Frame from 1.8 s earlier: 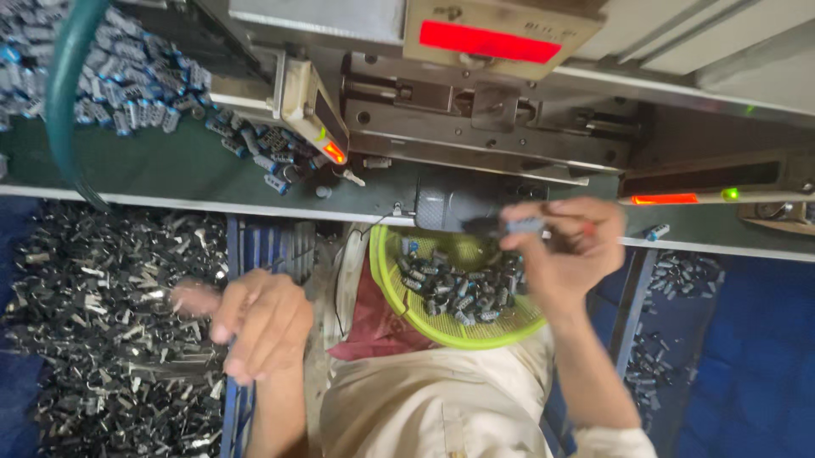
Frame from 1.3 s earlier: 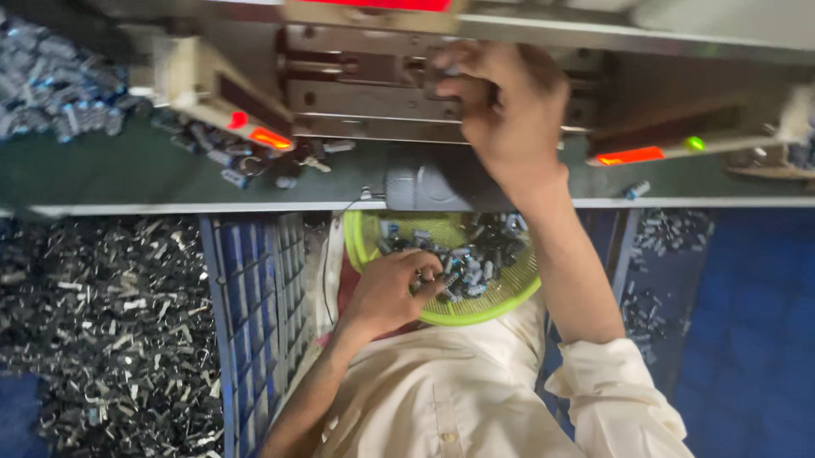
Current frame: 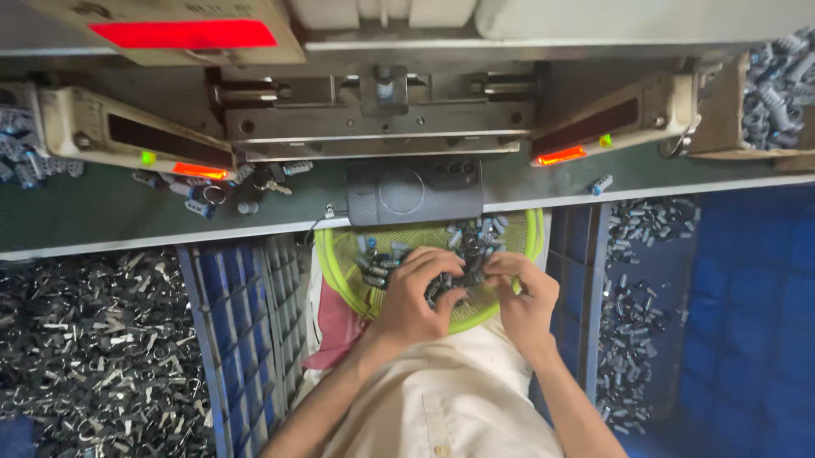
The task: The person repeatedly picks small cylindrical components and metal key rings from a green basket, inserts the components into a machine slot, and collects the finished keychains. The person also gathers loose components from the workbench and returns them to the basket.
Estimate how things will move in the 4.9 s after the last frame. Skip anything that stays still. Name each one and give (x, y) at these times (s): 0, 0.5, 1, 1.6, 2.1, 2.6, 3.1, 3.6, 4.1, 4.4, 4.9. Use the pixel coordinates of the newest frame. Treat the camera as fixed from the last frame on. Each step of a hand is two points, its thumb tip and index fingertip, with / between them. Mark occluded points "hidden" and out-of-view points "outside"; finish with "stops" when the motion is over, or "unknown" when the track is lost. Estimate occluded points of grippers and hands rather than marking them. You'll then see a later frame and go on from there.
small grey and blue cylindrical component: hidden (459, 265) (398, 90) (388, 84) (388, 84) hidden hidden hidden hidden hidden hidden
small grey and blue cylindrical component: hidden hidden hidden (385, 274) (422, 274) (405, 214) (387, 156) (368, 92) (368, 92) hidden hidden
left hand: (460, 292)/(455, 274) (423, 294)/(425, 287) (384, 277)/(398, 287) (390, 279)/(375, 263) (411, 288)/(407, 278) (408, 285)/(404, 270) (450, 263)/(445, 252) (420, 293)/(411, 283) (428, 300)/(425, 279) (422, 308)/(419, 296) (416, 319)/(425, 299)
right hand: (492, 281)/(492, 269) (457, 271)/(476, 256) (443, 92)/(436, 84) (409, 273)/(412, 261) (434, 273)/(460, 263) (408, 121)/(387, 98) (384, 115)/(380, 95) (430, 288)/(440, 266) (449, 289)/(456, 279) (455, 286)/(484, 266) (438, 121)/(435, 113)

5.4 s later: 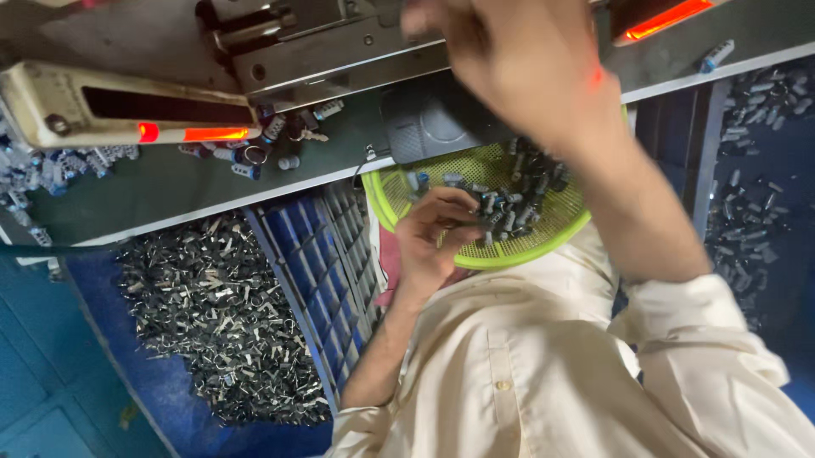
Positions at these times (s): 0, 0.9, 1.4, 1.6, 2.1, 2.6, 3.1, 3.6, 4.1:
small grey and blue cylindrical component: hidden (481, 207) (501, 167) (484, 138) (442, 64) outside outside hidden hidden
small grey and blue cylindrical component: hidden hidden hidden hidden hidden hidden (491, 216) (479, 100) outside
left hand: (475, 236)/(470, 219) (470, 231)/(466, 216) (380, 356)/(375, 335) (475, 233)/(471, 217) (514, 204)/(514, 191) (470, 231)/(467, 207) (463, 239)/(472, 228) (444, 229)/(445, 219) (429, 242)/(447, 238)

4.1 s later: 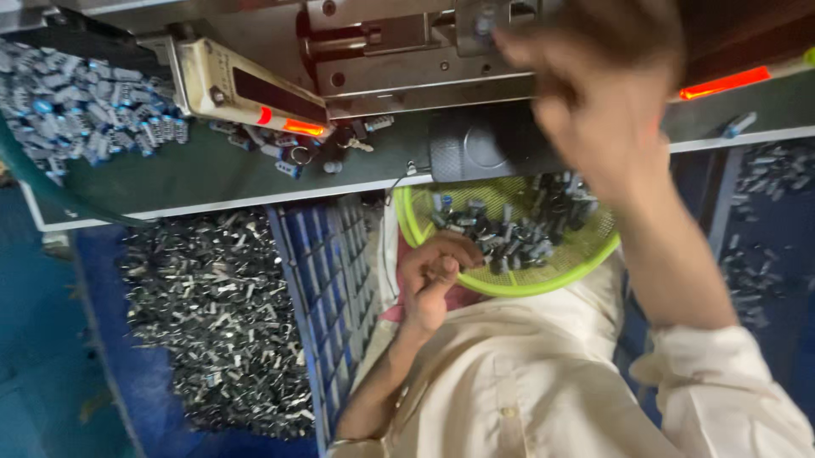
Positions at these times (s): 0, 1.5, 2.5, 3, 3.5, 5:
small grey and blue cylindrical component: hidden hidden (527, 240) (519, 249) (534, 216) (481, 21)
left hand: (453, 263)/(468, 262) (503, 242)/(498, 231) (520, 273)/(515, 245) (507, 258)/(501, 253) (490, 258)/(487, 258) (479, 244)/(471, 227)
right hand: (543, 74)/(522, 59) (507, 34)/(497, 30) (557, 248)/(546, 241) (522, 256)/(540, 240) (528, 219)/(550, 208) (496, 250)/(496, 243)

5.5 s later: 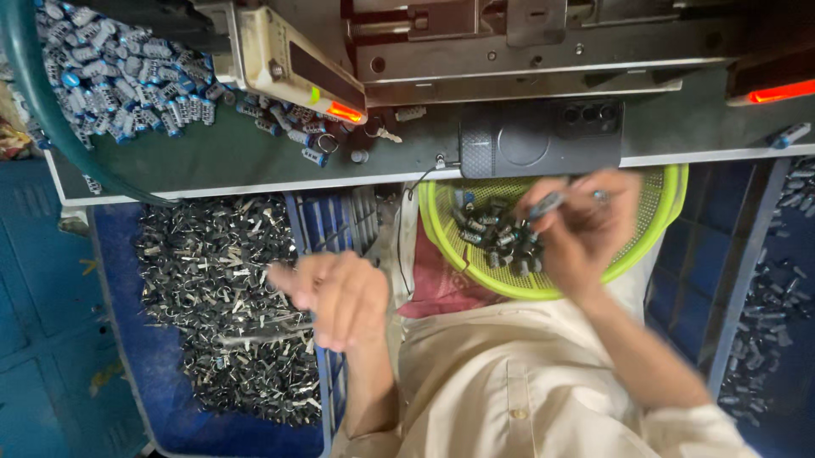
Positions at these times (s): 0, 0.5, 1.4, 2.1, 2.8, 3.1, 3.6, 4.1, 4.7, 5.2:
small grey and blue cylindrical component: (545, 205) (524, 147) (477, 18) hidden hidden hidden hidden hidden hidden hidden
small grey and blue cylindrical component: hidden hidden (571, 252) (605, 223) (547, 89) (515, 14) (515, 14) hidden hidden hidden
small grey and blue cylindrical component: hidden hidden hidden hidden hidden hidden (552, 243) (537, 68) (524, 16) (524, 16)
left hand: (385, 285)/(415, 266) (502, 252)/(499, 241) (562, 255)/(558, 239) (461, 302)/(472, 299) (537, 265)/(536, 249) (525, 260)/(521, 243) (540, 249)/(533, 235) (495, 257)/(496, 250) (470, 258)/(468, 245) (505, 242)/(501, 228)
right hand: (539, 202)/(580, 185) (572, 21)/(545, 26) (584, 253)/(598, 245) (604, 223)/(635, 217) (555, 52)/(534, 2) (545, 239)/(538, 216) (556, 246)/(582, 235) (554, 74)/(566, 57) (544, 199)/(533, 167) (531, 242)/(531, 223)

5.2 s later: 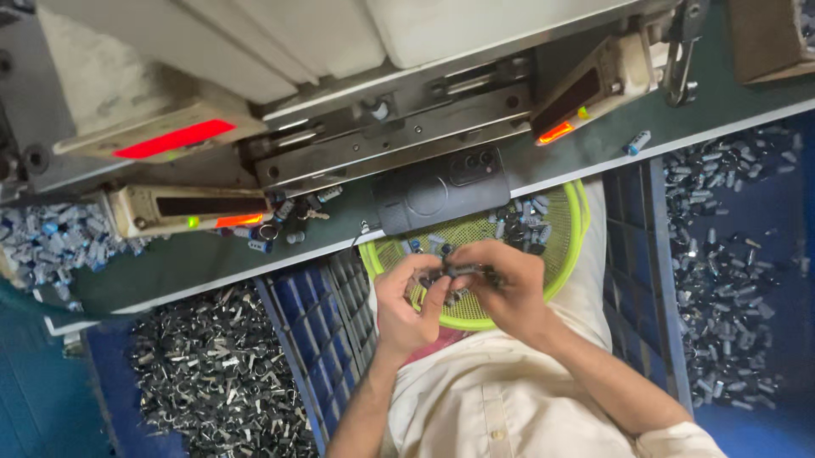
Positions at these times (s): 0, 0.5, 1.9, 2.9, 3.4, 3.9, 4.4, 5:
small grey and blue cylindrical component: (462, 270) (440, 220) (372, 101) hidden hidden hidden hidden hidden
small grey and blue cylindrical component: hidden hidden hidden (473, 205) (402, 82) (402, 91) (402, 91) hidden
small grey and blue cylindrical component: hidden hidden hidden hidden hidden (463, 252) (477, 247) (420, 81)
left hand: (444, 280)/(438, 268) (397, 354)/(400, 322) (443, 296)/(436, 280) (410, 282)/(410, 271) (443, 265)/(448, 268) (432, 269)/(428, 265) (436, 277)/(433, 269) (466, 281)/(460, 265)
right hand: (469, 275)/(459, 259) (442, 212)/(453, 204) (464, 295)/(454, 296) (472, 208)/(487, 184) (419, 71)/(403, 64) (456, 263)/(441, 246) (473, 253)/(486, 237) (411, 78)/(398, 76)

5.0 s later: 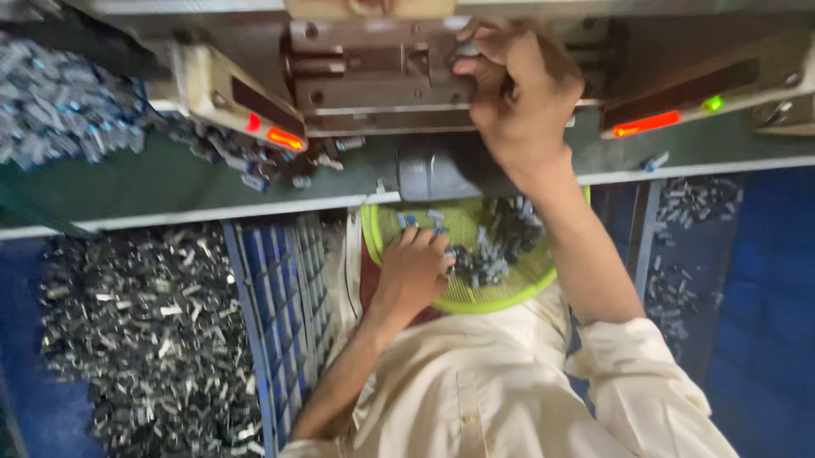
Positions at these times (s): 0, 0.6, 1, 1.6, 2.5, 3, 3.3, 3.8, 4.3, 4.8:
small grey and blue cylindrical component: (466, 50) (436, 65) (436, 65) hidden hidden hidden hidden hidden hidden hidden
small grey and blue cylindrical component: hidden hidden (477, 272) (482, 246) (463, 48) (450, 60) (450, 60) hidden hidden hidden
small grey and blue cylindrical component: hidden hidden hidden hidden hidden (450, 249) (469, 254) (507, 178) (440, 55) (432, 66)
black and silver metal key ring clip: hidden hidden hidden hidden hidden (385, 266) (409, 267) hidden hidden hidden
left hand: (451, 264)/(448, 248) (431, 266)/(438, 252) (471, 273)/(453, 252) (449, 270)/(458, 265) (437, 257)/(428, 253) (433, 250)/(418, 237) (455, 258)/(445, 248) (447, 257)/(440, 242) (524, 219)/(531, 203) (516, 271)/(508, 251)
right hand: (481, 39)/(478, 32) (458, 275)/(453, 251) (491, 271)/(489, 260) (482, 250)/(500, 242) (476, 49)/(473, 37) (448, 260)/(464, 231) (471, 255)/(493, 245) (489, 170)/(499, 156) (476, 65)/(459, 53) (531, 250)/(527, 241)

